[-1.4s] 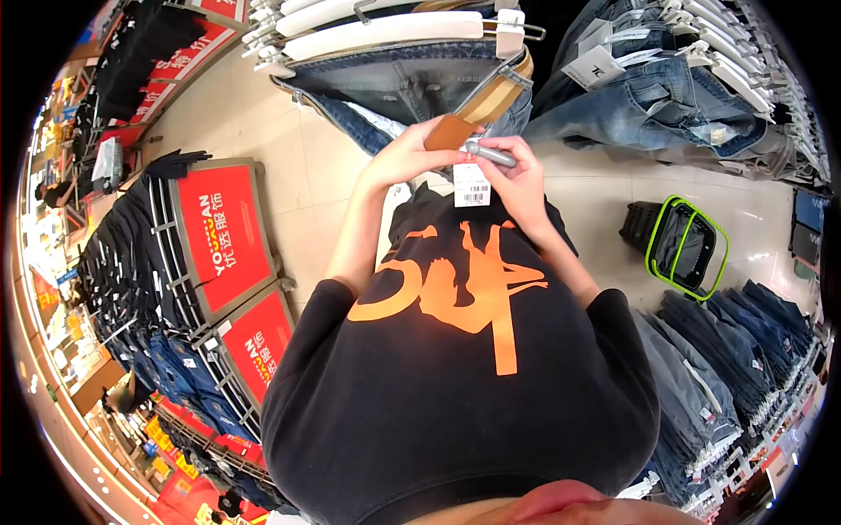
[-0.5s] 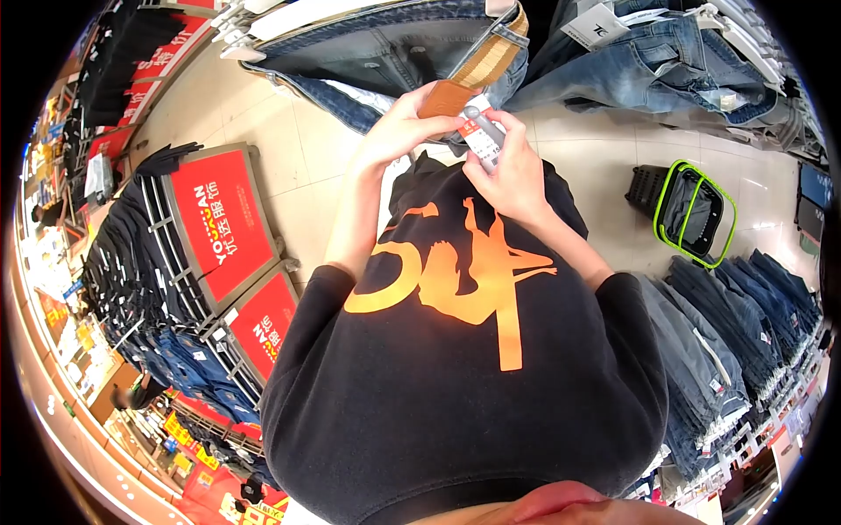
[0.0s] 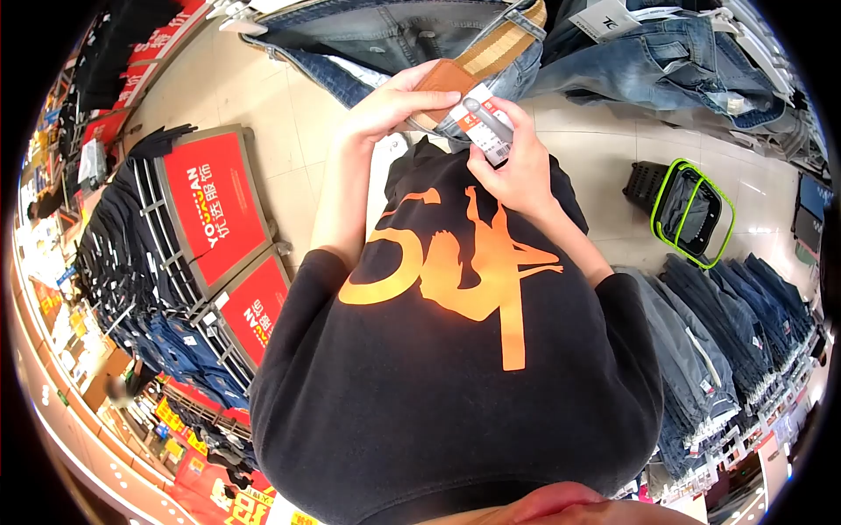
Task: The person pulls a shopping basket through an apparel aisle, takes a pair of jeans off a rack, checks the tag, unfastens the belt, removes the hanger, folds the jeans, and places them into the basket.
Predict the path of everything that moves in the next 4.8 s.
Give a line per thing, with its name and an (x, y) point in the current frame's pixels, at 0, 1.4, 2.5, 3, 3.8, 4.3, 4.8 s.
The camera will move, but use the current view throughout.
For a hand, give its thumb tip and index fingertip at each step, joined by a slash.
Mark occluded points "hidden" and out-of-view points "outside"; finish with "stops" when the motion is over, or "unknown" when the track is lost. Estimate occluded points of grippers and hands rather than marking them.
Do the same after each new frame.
blue denim jeans: (401, 46) (389, 55) (396, 48) (386, 36) (381, 25) stops
tan striped canvas belt: (497, 50) (498, 63) (496, 57) (496, 41) (280, 58) stops
large white brand tag: hidden hidden hidden hidden (300, 80) (247, 151) (219, 153)
small red and white price tag: (484, 129) (470, 128) (474, 110) (471, 92) hidden hidden hidden
left hand: (461, 96)/(467, 76) (433, 70)/(450, 86) (448, 71)/(454, 104) (445, 52)/(456, 79) (296, 83)/(283, 72) (239, 138)/(248, 119) (217, 141)/(214, 118)
right hand: (476, 148)/(497, 103) (466, 141)/(466, 86) (462, 127)/(470, 86) (461, 106)/(466, 66) (310, 106)/(294, 92) (252, 134)/(256, 121) (221, 127)/(228, 131)

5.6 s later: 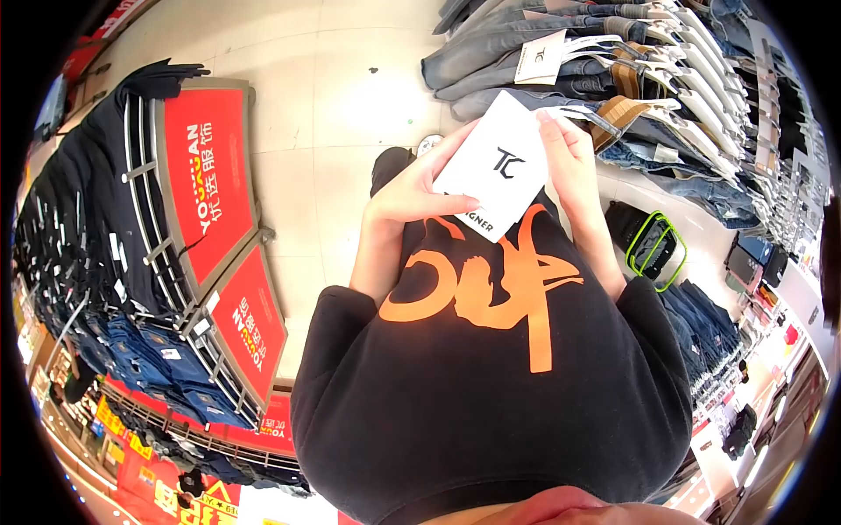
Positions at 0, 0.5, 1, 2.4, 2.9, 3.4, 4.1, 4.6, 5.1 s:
tan striped canvas belt: (611, 125) (611, 125) (611, 125) (611, 125) (611, 125) (611, 125) (611, 125) (611, 125) (666, 171)
large white brand tag: (497, 165) (546, 197) (567, 216) (590, 236) (602, 249) (585, 227) (602, 226) (643, 212) hidden
left hand: (478, 206)/(484, 126) (512, 210)/(520, 180) (518, 224)/(539, 208) (548, 273)/(574, 257) (557, 282)/(580, 271) (552, 269)/(597, 257) (595, 252)/(637, 223) (680, 173)/(677, 154) (677, 206)/(669, 192)
right hand: (542, 118)/(521, 123) (578, 147)/(555, 140) (581, 166)/(560, 159) (611, 176)/(608, 185) (619, 198)/(616, 207) (581, 176)/(566, 165) (595, 187)/(589, 170) (654, 202)/(656, 190) (675, 217)/(687, 204)

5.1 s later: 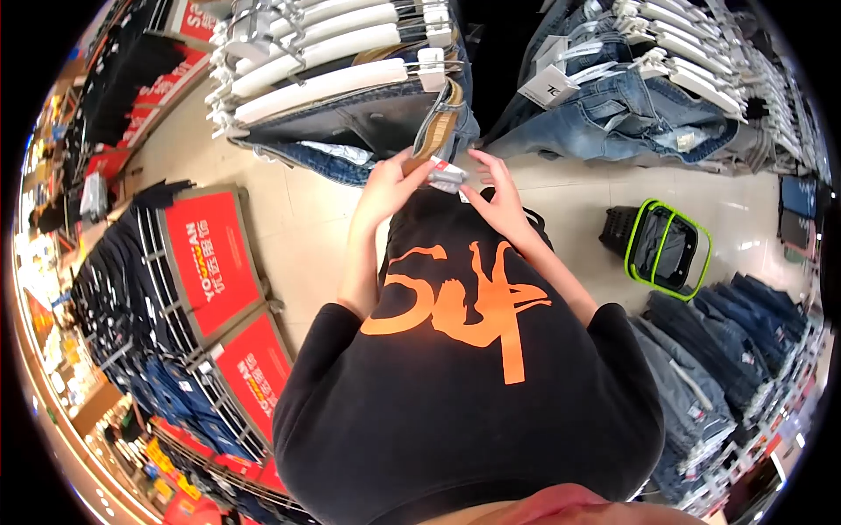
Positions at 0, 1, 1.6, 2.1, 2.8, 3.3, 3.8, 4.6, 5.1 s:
blue denim jeans: (355, 134) (371, 169) (356, 153) (366, 138) (367, 139) (370, 124) (372, 126) (369, 126) (381, 124)
tan striped canvas belt: (439, 131) (422, 179) (414, 175) (435, 163) (457, 146) (458, 137) (452, 137) (304, 163) (316, 161)
small red and white price tag: (447, 177) (422, 235) (399, 231) (414, 220) (451, 193) (449, 170) hidden hidden hidden
left hand: (430, 165)/(425, 155) (406, 225)/(394, 179) (364, 219)/(382, 176) (387, 213)/(402, 164) (429, 196)/(425, 152) (437, 174)/(426, 147) (434, 169)/(417, 142) (301, 171)/(288, 157) (326, 170)/(319, 152)
right hand: (470, 181)/(475, 152) (431, 250)/(421, 234) (405, 242)/(393, 220) (421, 233)/(406, 208) (455, 206)/(453, 193) (445, 177)/(449, 162) (448, 163)/(445, 149) (408, 159)/(415, 133) (366, 184)/(397, 164)

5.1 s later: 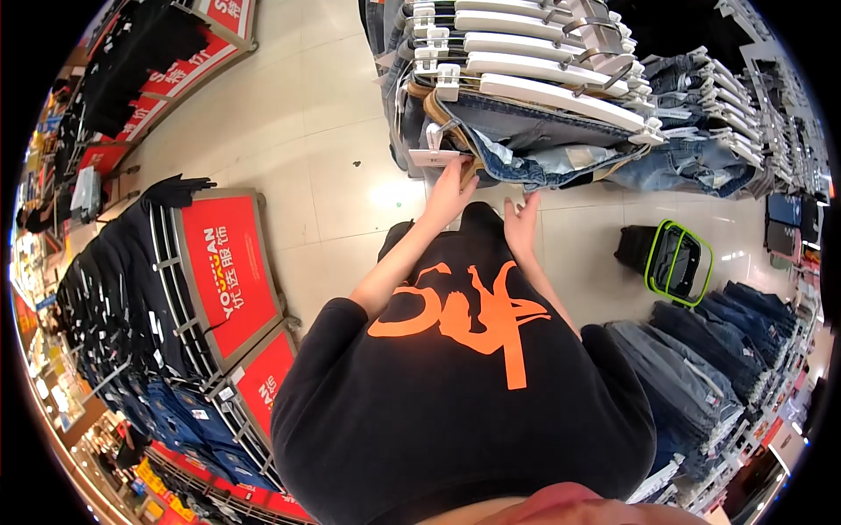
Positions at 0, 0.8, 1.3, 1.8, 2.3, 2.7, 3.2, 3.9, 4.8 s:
blue denim jeans: (532, 144) (521, 148) (509, 148) (516, 146) (517, 146) (514, 144) (517, 150) (532, 147) (539, 146)
tan striped canvas belt: (470, 168) (470, 192) (468, 192) (472, 190) (463, 194) (457, 188) (459, 191) (448, 199) (442, 182)
left hand: (477, 180)/(468, 160) (469, 199)/(469, 191) (445, 187)/(453, 197) (453, 190)/(462, 193) (450, 194)/(455, 195) (444, 185)/(447, 184) (444, 187)/(449, 188) (412, 216)/(402, 207) (413, 248)/(400, 249)
right hand: (509, 199)/(537, 184) (511, 177)/(516, 183) (494, 179)/(494, 185) (489, 187)/(491, 171) (476, 198)/(476, 185) (477, 187)/(472, 181) (483, 191)/(474, 183) (514, 187)/(509, 181) (526, 177)/(520, 177)

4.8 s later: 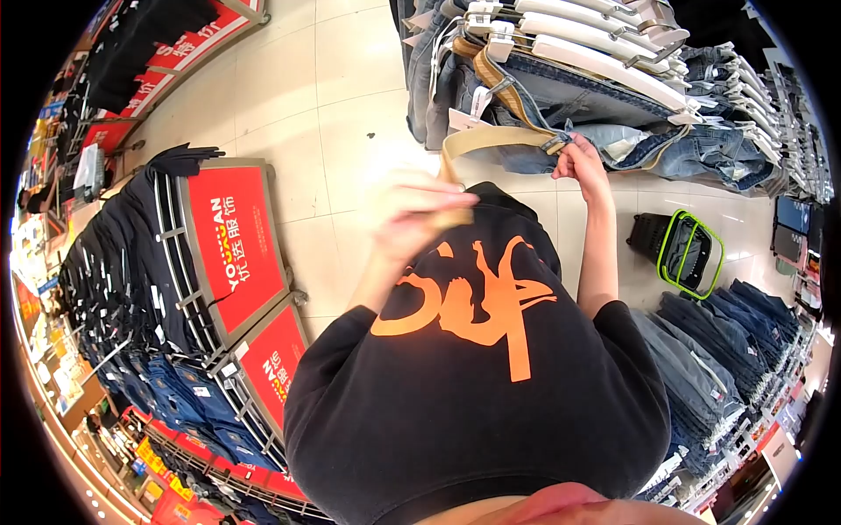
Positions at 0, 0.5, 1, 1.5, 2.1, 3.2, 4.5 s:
tan striped canvas belt: (486, 138) (499, 144) (502, 140) (555, 153) (577, 151) (585, 159) (588, 158)
left hand: (466, 198)/(457, 195) (528, 182)/(532, 163) (540, 169)/(535, 157) (549, 166)/(539, 163) (566, 156)/(561, 146) (591, 153)/(586, 153) (574, 158)/(587, 158)
right hand: (564, 145)/(557, 145) (555, 153)/(558, 133) (551, 162)/(555, 146) (563, 161)/(573, 142) (574, 163)/(584, 143) (589, 176)/(588, 162) (582, 183)/(579, 179)

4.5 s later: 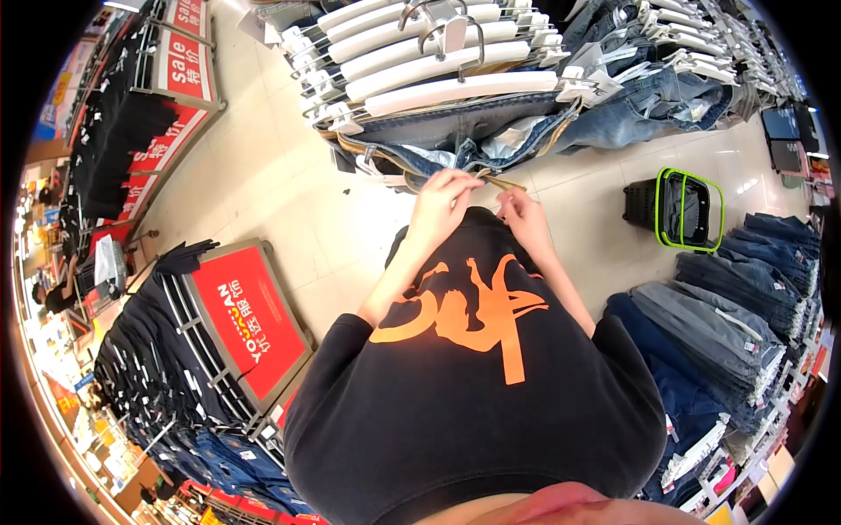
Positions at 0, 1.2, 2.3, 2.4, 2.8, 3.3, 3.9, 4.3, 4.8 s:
blue denim jeans: (460, 138) (430, 145) (451, 148) (445, 144) (440, 156) (437, 155) (435, 147) (430, 148) (425, 156)
tan striped canvas belt: (489, 180) (394, 186) (387, 171) (382, 176) (392, 188) (395, 193) (402, 188) (396, 203) (387, 217)
left hand: (466, 189)/(478, 185) (358, 144)/(334, 138) (382, 193)/(375, 182) (371, 199)/(365, 190) (397, 205)/(395, 195) (377, 178)/(381, 174) (376, 179)/(373, 173) (371, 193)/(360, 181) (388, 236)/(392, 231)
right hand: (502, 202)/(500, 197) (450, 152)/(449, 140) (414, 180)/(405, 166) (412, 181)/(404, 168) (417, 206)/(412, 169) (421, 203)/(416, 167) (459, 191)/(465, 174) (433, 190)/(429, 187) (421, 199)/(411, 194)

